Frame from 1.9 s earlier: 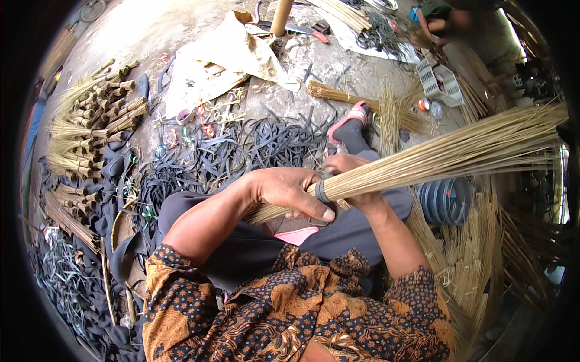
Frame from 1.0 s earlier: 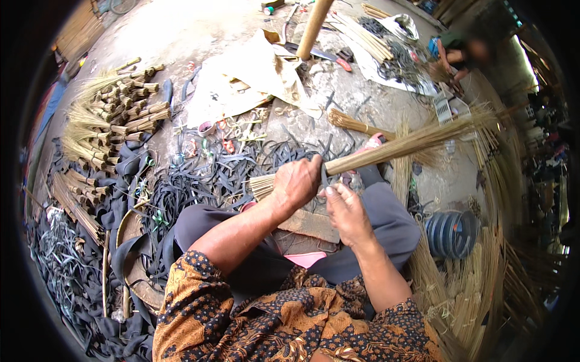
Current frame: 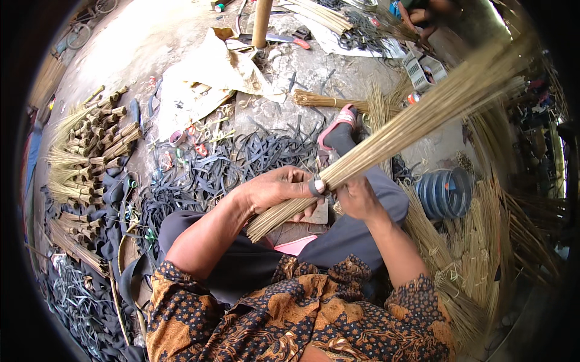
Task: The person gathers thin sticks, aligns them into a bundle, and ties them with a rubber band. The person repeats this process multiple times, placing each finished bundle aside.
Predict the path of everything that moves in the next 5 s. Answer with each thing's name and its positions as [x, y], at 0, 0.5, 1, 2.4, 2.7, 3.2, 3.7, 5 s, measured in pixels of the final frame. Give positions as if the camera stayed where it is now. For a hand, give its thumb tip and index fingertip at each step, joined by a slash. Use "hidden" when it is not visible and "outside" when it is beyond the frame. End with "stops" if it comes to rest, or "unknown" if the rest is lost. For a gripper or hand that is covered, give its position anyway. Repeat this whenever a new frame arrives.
bundle of thin sticks: [390, 140] [369, 129] [372, 129] [323, 84] [328, 80] [278, 90] [285, 105] [101, 110]
black rubber strip: [314, 187] [304, 166] [302, 164] [295, 142] [299, 140] [295, 182] [314, 195] [154, 145]
left hand: [321, 185]/[320, 198] [314, 178]/[296, 172] [306, 179]/[294, 167] [301, 143]/[297, 142] [307, 148]/[305, 139] [317, 128]/[304, 138] [332, 127]/[322, 132] [147, 136]/[144, 131]
right hand: [331, 183]/[327, 179] [316, 169]/[314, 135] [313, 163]/[319, 155] [310, 146]/[318, 141] [317, 154]/[323, 140] [289, 224]/[292, 223] [296, 216]/[294, 209] [324, 194]/[322, 193]

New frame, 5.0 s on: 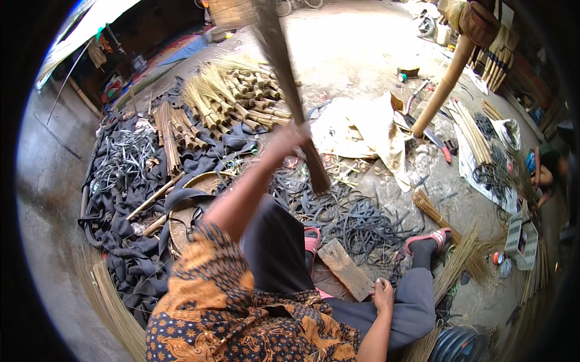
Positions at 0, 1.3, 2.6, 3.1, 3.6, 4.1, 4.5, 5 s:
bundle of thin sticks: [453, 267] [453, 267] [449, 278] [448, 272] [482, 278] [411, 181] [365, 198] [374, 196]
left hand: [306, 133]/[305, 128] [294, 161]/[290, 164] [304, 165]/[298, 167] [303, 166]/[296, 169] [349, 172]/[342, 171] [465, 168]/[473, 189] [384, 242]/[384, 233] [379, 252]/[372, 253]
right hand: [378, 281]/[377, 280] [401, 304]/[416, 321] [407, 296]/[412, 302] [407, 293]/[410, 297] [437, 298]/[439, 300] [424, 230]/[439, 228] [349, 248]/[363, 248] [353, 251]/[360, 249]

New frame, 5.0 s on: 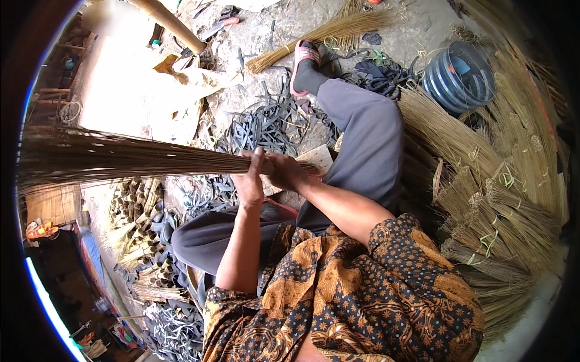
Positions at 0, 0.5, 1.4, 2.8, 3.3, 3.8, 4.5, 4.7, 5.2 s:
bundle of thin sticks: [172, 160] [190, 109] [255, 88] [313, 43] [279, 84] [270, 82] [252, 88] [258, 85] [270, 79]
pale fiber tie: hidden hidden [210, 91] [282, 65] [272, 131] [272, 132] [273, 139] [275, 136] [275, 130]
left hand: [257, 149]/[256, 158] [250, 114]/[256, 132] [298, 126]/[292, 140] [316, 150]/[302, 120] [309, 144]/[306, 123] [309, 141]/[304, 121] [307, 141]/[300, 122] [306, 144]/[303, 128] [314, 145]/[304, 123]
right hand: [262, 168]/[263, 160] [276, 161]/[278, 149] [290, 153]/[285, 141] [258, 113]/[253, 106] [263, 142]/[258, 127] [258, 140]/[254, 122] [264, 145]/[258, 134] [263, 144]/[256, 127] [262, 134]/[257, 124]

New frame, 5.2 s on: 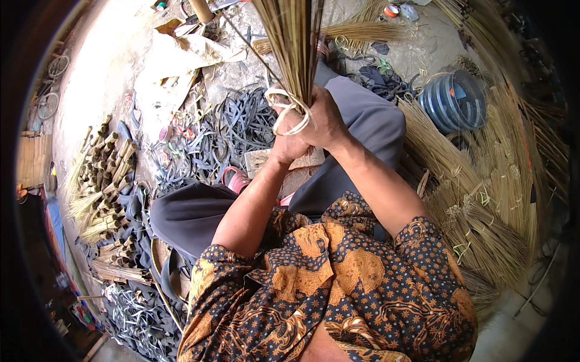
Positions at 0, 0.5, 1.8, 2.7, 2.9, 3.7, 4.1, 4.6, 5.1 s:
bundle of thin sticks: [295, 59] [311, 58] [301, 47] [266, 67] [266, 68] [274, 58] [204, 42] [271, 45] [329, 36]
pale fiber tie: [287, 110] [303, 112] hidden hidden hidden hidden hidden hidden hidden
small bunch of thin sticks: hidden hidden hidden hidden [296, 64] [327, 80] [401, 63] [376, 66] [376, 66]
left hand: [318, 134]/[311, 110] [320, 139]/[315, 133] [320, 137]/[313, 138] [295, 126]/[296, 117] [295, 125]/[296, 115] [302, 122]/[304, 118] [252, 113]/[246, 123] [295, 129]/[286, 130] [324, 122]/[311, 97]
right hand: [279, 110]/[277, 99] [287, 102]/[287, 101] [295, 79]/[288, 84] [289, 105]/[283, 110] [296, 104]/[289, 107] [316, 95]/[312, 97] [403, 87]/[408, 89] [396, 86]/[407, 81] [287, 43]/[284, 48]

